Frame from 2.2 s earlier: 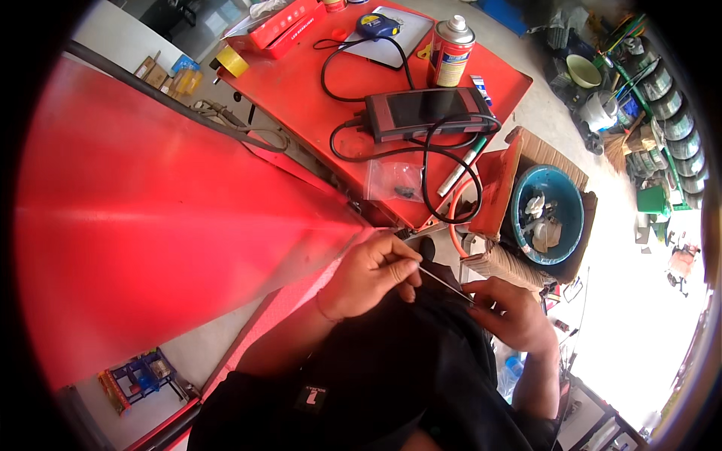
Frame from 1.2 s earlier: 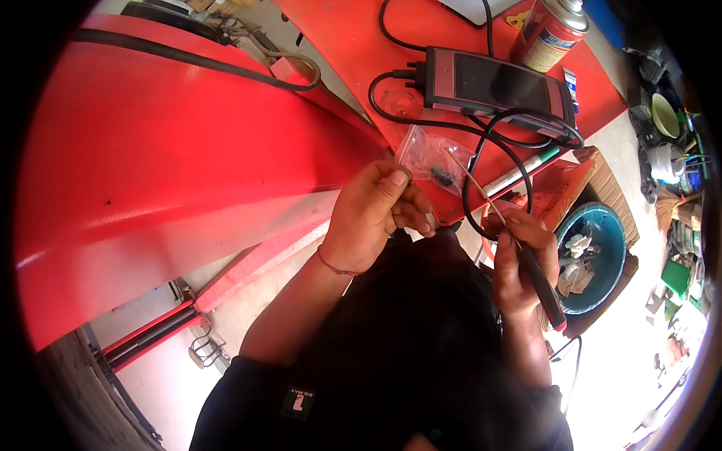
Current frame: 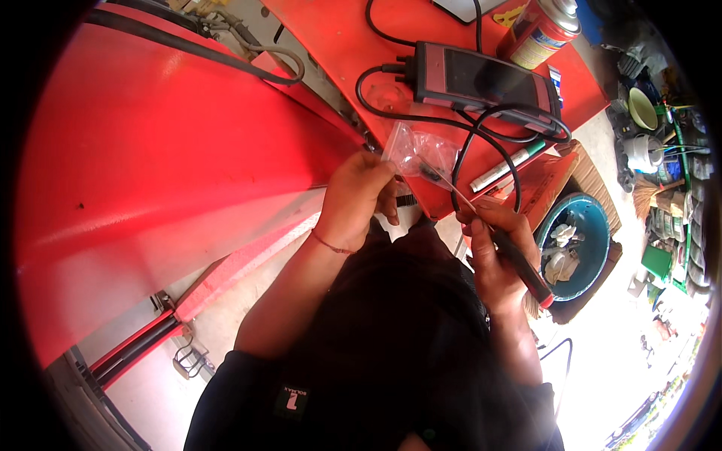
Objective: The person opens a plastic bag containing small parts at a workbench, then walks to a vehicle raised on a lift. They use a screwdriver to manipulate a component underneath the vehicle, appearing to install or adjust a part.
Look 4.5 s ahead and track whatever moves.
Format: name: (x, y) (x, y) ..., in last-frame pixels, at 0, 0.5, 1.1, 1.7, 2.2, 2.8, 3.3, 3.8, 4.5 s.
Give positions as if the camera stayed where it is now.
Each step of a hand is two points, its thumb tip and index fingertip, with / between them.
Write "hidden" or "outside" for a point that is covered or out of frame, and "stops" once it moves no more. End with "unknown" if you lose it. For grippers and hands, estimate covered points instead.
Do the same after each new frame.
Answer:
hook pick tool with black and red handle: (485, 223) (504, 213) (516, 259) (349, 404) outside outside outside (253, 450) outside
clear zip bag with small parts: (421, 154) (420, 159) (380, 191) (263, 387) outside outside outside outside outside
left hand: (389, 166)/(390, 173) (390, 167)/(390, 174) (358, 216)/(365, 205) (268, 396)/(263, 383) outside outside outside outside/(271, 447) outside
right hand: (476, 221)/(484, 211) (490, 210)/(498, 204) (521, 268)/(526, 253) (351, 425)/(362, 393) outside outside outside (260, 450)/(256, 450) outside

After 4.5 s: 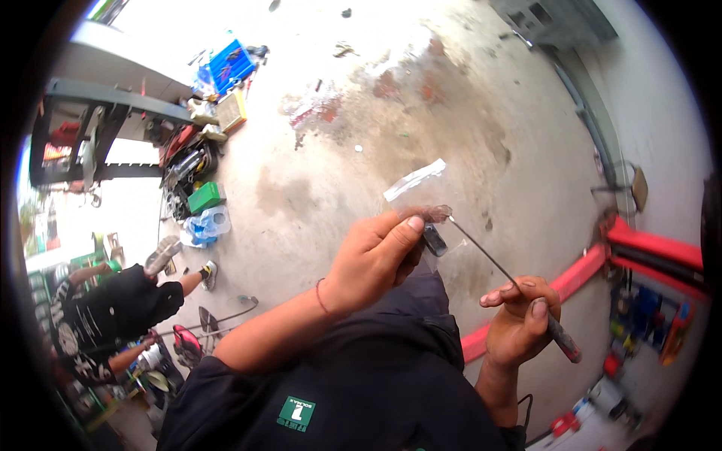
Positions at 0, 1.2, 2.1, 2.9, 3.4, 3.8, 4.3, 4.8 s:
hook pick tool with black and red handle: (521, 292) outside outside outside outside outside stops
clear zip bag with small parts: (426, 212) outside outside outside outside outside stops
left hand: (416, 217)/(442, 215) outside outside outside outside outside stops
right hand: (539, 304)/(522, 284) outside outside outside outside outside outside outside

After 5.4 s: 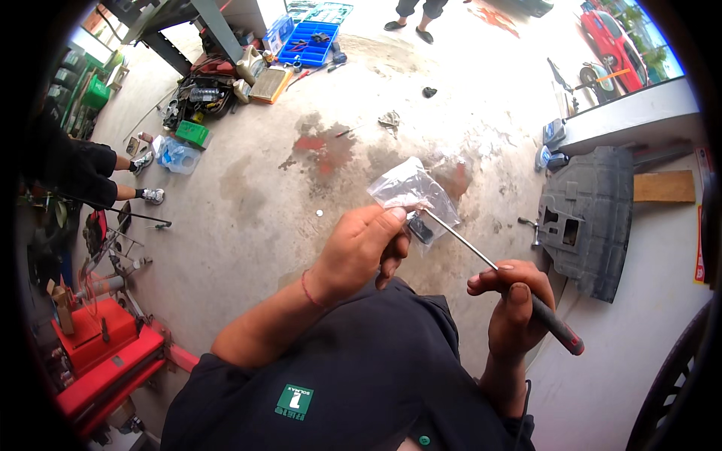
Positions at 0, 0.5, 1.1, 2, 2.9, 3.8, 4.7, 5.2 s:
hook pick tool with black and red handle: (509, 278) (515, 271) (513, 281) (519, 272) (518, 270) (518, 271) (523, 267) (517, 276)
left hand: (396, 211)/(421, 215) (401, 212)/(425, 217) (399, 211)/(423, 215) (402, 206)/(425, 211) (406, 210)/(431, 216) (407, 208)/(432, 213) stops
right hand: (522, 286)/(504, 270) (528, 281)/(508, 266) (522, 291)/(506, 273) (530, 278)/(512, 263) (531, 281)/(513, 265) (529, 281)/(511, 265) (535, 275)/(516, 261) (532, 284)/(512, 266)

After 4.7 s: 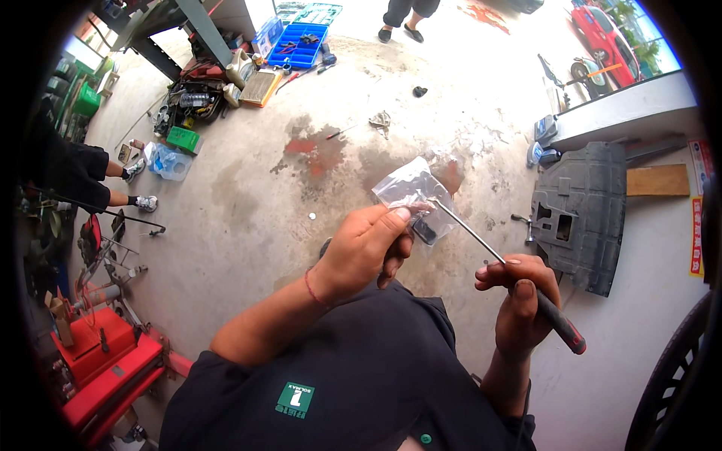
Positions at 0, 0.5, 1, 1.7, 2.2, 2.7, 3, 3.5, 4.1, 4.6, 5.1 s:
hook pick tool with black and red handle: (516, 274) (510, 283) (510, 283) (510, 274) (512, 270) (511, 267) (508, 276) (517, 263) stops
clear zip bag with small parts: (416, 201) (414, 200) (414, 199) (417, 202) (418, 199) (415, 195) (415, 193) (417, 192) stops
left hand: (401, 211)/(424, 216) (400, 211)/(424, 216) (398, 209)/(423, 213) (404, 212)/(427, 216) (404, 208)/(427, 213) (401, 204)/(424, 209) (401, 203)/(426, 210) (403, 202)/(426, 208) stops
right hand: (527, 281)/(509, 268) (524, 290)/(505, 273) (526, 292)/(504, 275) (527, 282)/(507, 262) (520, 280)/(504, 263) (518, 276)/(504, 260) (517, 283)/(502, 265) (526, 271)/(509, 254) (531, 263)/(512, 245) (529, 266)/(511, 250) (529, 268)/(509, 253)

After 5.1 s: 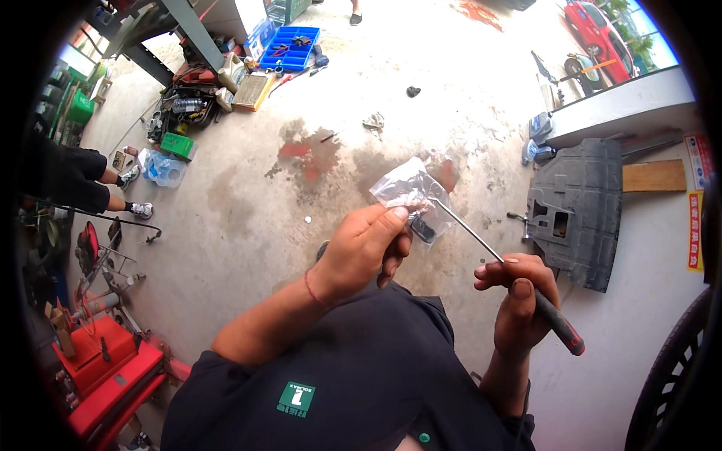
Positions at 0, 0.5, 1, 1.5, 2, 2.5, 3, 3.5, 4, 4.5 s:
hook pick tool with black and red handle: (513, 272) (512, 278) (519, 274) (508, 258) (519, 252) (524, 240) (471, 225) (489, 234) (552, 257) (539, 252)
clear zip bag with small parts: (413, 200) (412, 200) (411, 196) (418, 188) (419, 181) (430, 153) (435, 150) (431, 155) (404, 157) (426, 172)
tiny black ring-shaped part: hidden hidden hidden hidden hidden hidden hidden hidden (516, 230) (499, 229)
left hand: (399, 211)/(422, 217) (399, 211)/(423, 214) (393, 206)/(422, 212) (394, 198)/(428, 199) (394, 189)/(429, 192) (409, 158)/(451, 154) (419, 157)/(458, 150) (415, 154)/(447, 151) (394, 162)/(401, 161) (402, 165)/(404, 129)
right hand: (524, 281)/(505, 266) (523, 286)/(504, 269) (534, 289)/(515, 265) (518, 278)/(510, 251) (531, 282)/(535, 262) (473, 242)/(496, 246) (437, 207)/(453, 225) (451, 213)/(473, 234) (512, 240)/(543, 255) (494, 238)/(522, 256)

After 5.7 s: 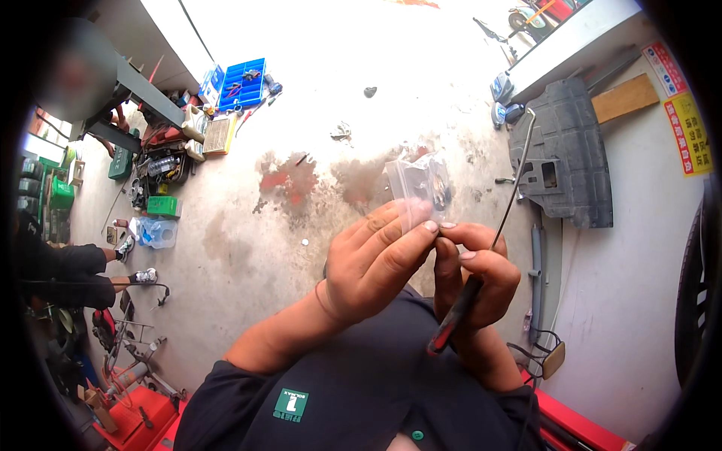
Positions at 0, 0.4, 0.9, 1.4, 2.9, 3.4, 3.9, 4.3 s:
hook pick tool with black and red handle: (494, 240) (515, 289) (500, 282) (512, 274) (509, 250) (505, 249) (497, 262) (495, 263)
clear zip bag with small parts: (420, 189) (398, 180) (400, 176) (406, 176) (411, 185) stops
tiny black ring-shaped part: (438, 232) (411, 213) (409, 211) (410, 206) (398, 219) (392, 219) (404, 213) (404, 208)
left hand: (424, 242)/(431, 222) (401, 217)/(404, 201) (399, 217)/(402, 198) (402, 212)/(402, 191) (397, 228)/(393, 205) (385, 225)/(388, 206) (391, 219)/(397, 201) (387, 216)/(394, 200)
right hand: (434, 241)/(470, 255) (527, 329)/(515, 299) (528, 308)/(510, 293) (538, 310)/(524, 293) (542, 279)/(522, 257) (545, 272)/(518, 258) (539, 274)/(512, 269) (529, 287)/(510, 273)

